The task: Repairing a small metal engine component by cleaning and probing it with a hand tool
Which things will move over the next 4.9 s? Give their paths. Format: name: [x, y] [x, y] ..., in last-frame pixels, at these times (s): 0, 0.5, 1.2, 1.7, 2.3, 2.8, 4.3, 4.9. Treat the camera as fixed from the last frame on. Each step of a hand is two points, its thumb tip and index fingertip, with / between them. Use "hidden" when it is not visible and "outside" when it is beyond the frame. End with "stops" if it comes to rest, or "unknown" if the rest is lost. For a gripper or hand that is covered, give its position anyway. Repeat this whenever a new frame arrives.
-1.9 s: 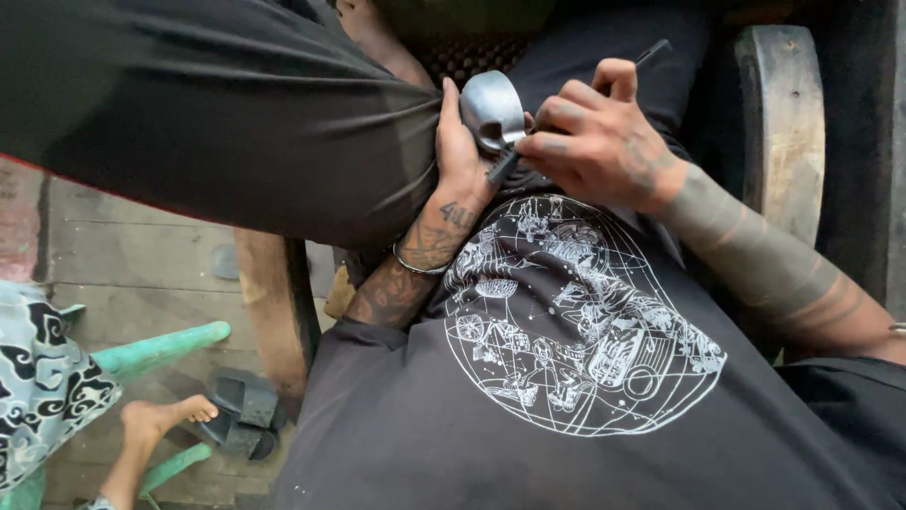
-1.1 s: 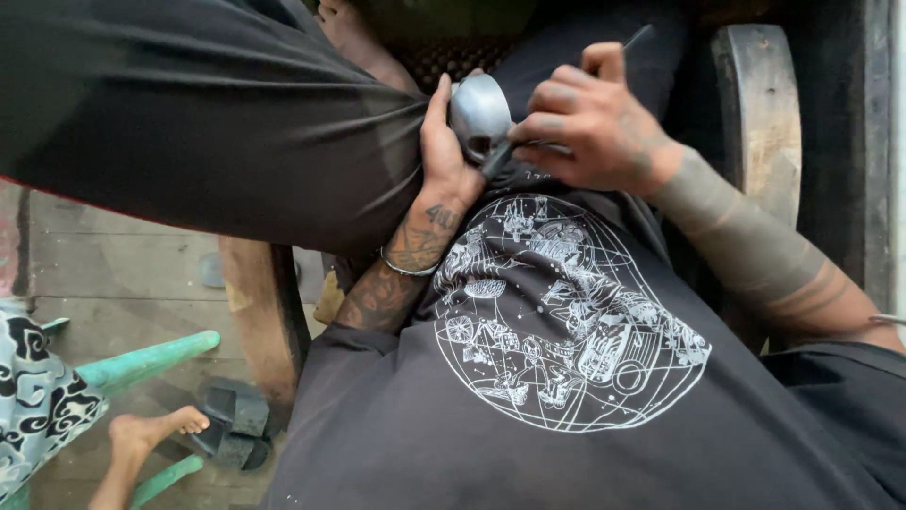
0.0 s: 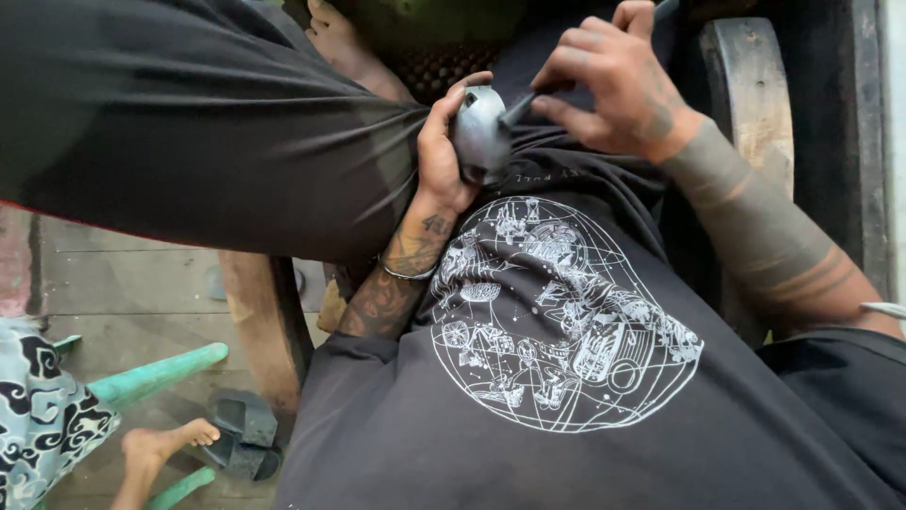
rounded silver metal component: [480, 133] [493, 139] stops
thin black brush tool: [580, 64] [585, 71] [578, 65] [580, 68] [571, 87] [563, 96] [580, 64] [584, 66]
left hand: [458, 90]/[485, 76] [481, 100]/[501, 81] stops
right hand: [524, 105]/[542, 91] [531, 115]/[549, 100] [508, 131]/[547, 91] [523, 125]/[568, 79] [496, 153]/[541, 112] [498, 158]/[547, 111] [516, 109]/[573, 65] [520, 122]/[573, 64]

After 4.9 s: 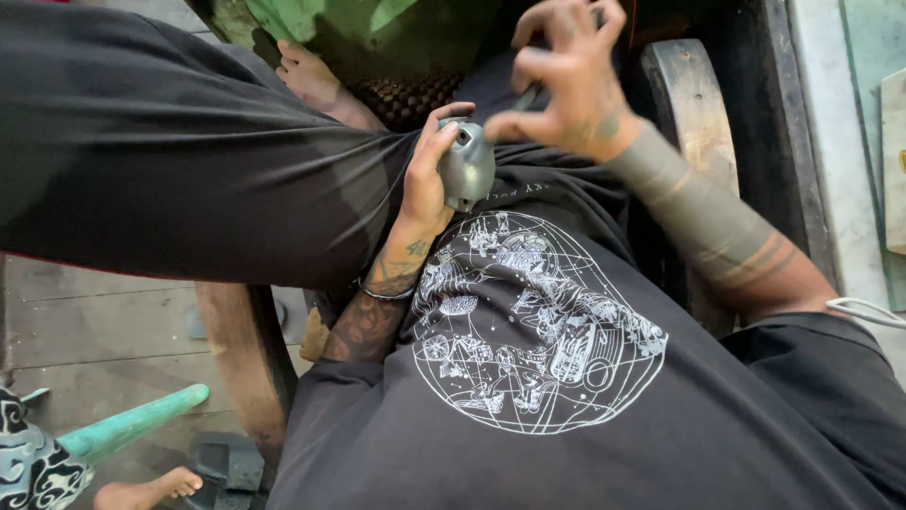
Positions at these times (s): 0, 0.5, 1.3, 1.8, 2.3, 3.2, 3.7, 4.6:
right hand: [483, 141]/[529, 87] [478, 158]/[518, 102] [494, 110]/[549, 68] stops

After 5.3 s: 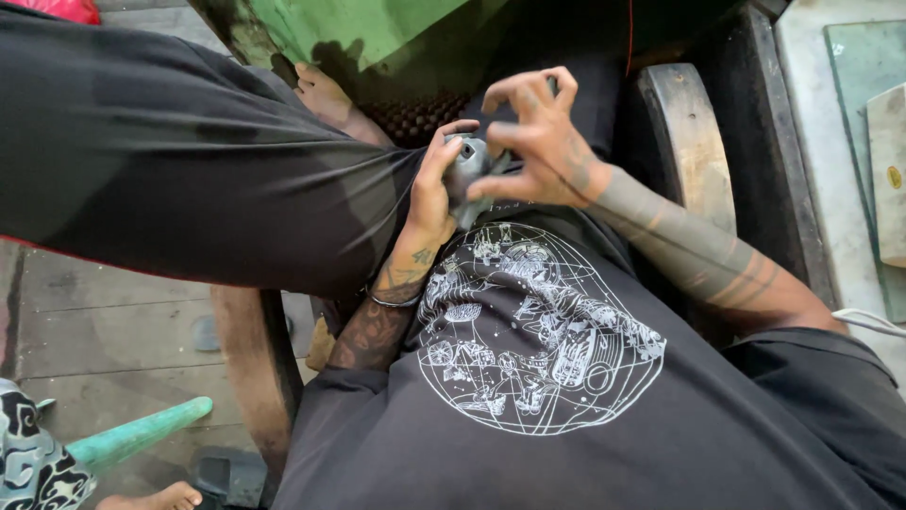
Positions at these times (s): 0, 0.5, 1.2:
thin black brush tool: [511, 150] [512, 147] [536, 109]
right hand: [468, 203]/[502, 156] [472, 189]/[508, 148] [488, 149]/[528, 114]

